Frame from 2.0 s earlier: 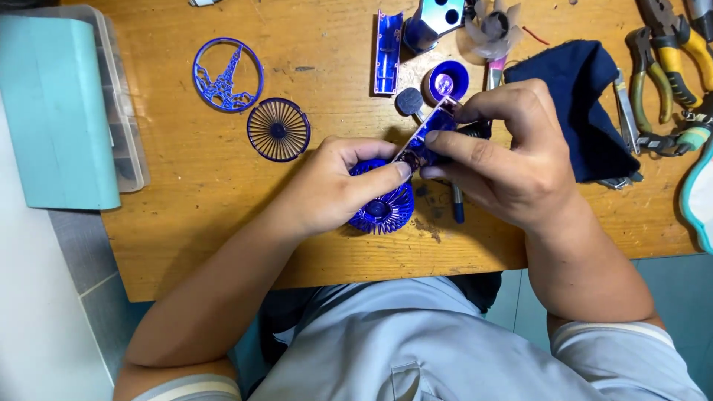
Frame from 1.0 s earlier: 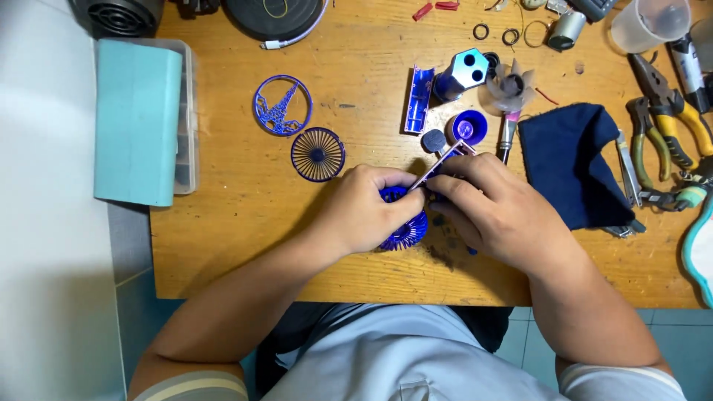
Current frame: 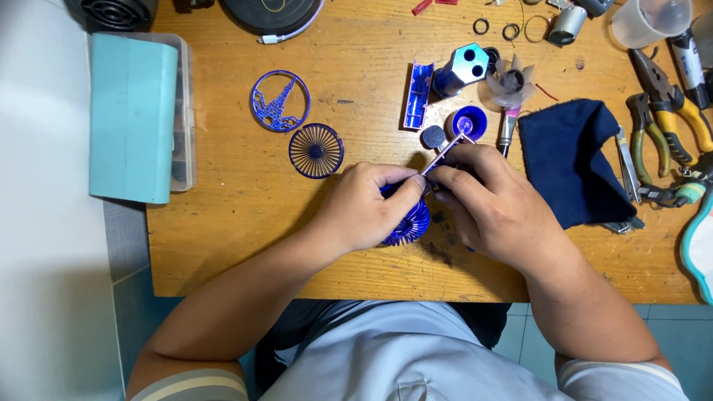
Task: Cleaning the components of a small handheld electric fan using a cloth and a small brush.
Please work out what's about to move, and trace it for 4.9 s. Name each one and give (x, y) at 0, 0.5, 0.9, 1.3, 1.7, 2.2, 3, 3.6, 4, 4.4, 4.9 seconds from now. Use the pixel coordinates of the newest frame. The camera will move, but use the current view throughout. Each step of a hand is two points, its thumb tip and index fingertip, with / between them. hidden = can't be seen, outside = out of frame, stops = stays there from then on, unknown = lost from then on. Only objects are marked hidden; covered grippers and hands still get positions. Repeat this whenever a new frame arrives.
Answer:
left hand: (419, 179)/(415, 201) (418, 180)/(421, 199) (418, 180)/(414, 203) (419, 183)/(427, 193) (418, 178)/(430, 171) (421, 178)/(423, 168) (422, 173)/(431, 150) stops
right hand: (445, 187)/(433, 168) (435, 186)/(437, 169) (440, 182)/(436, 169) (438, 182)/(438, 171) (437, 181)/(463, 146) (463, 163)/(455, 156) (442, 171)/(447, 156) (437, 175)/(439, 155) (437, 171)/(436, 159) (440, 171)/(427, 168) (450, 184)/(426, 173)

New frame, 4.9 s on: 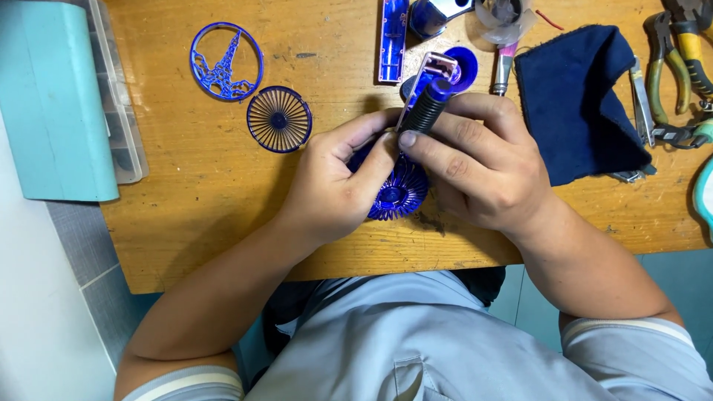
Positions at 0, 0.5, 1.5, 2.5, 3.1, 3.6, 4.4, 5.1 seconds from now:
left hand: (397, 136)/(416, 112) (388, 131)/(406, 110) (388, 138)/(412, 123) (396, 146)/(411, 130) (395, 146)/(415, 137) (394, 146)/(412, 137) (396, 147)/(411, 136) (398, 160)/(410, 126)
right hand: (433, 149)/(405, 138) (425, 163)/(398, 142) (430, 140)/(429, 110) (430, 141)/(441, 120) (441, 127)/(443, 103) (441, 120)/(438, 102) (413, 144)/(420, 109) (420, 145)/(435, 109)

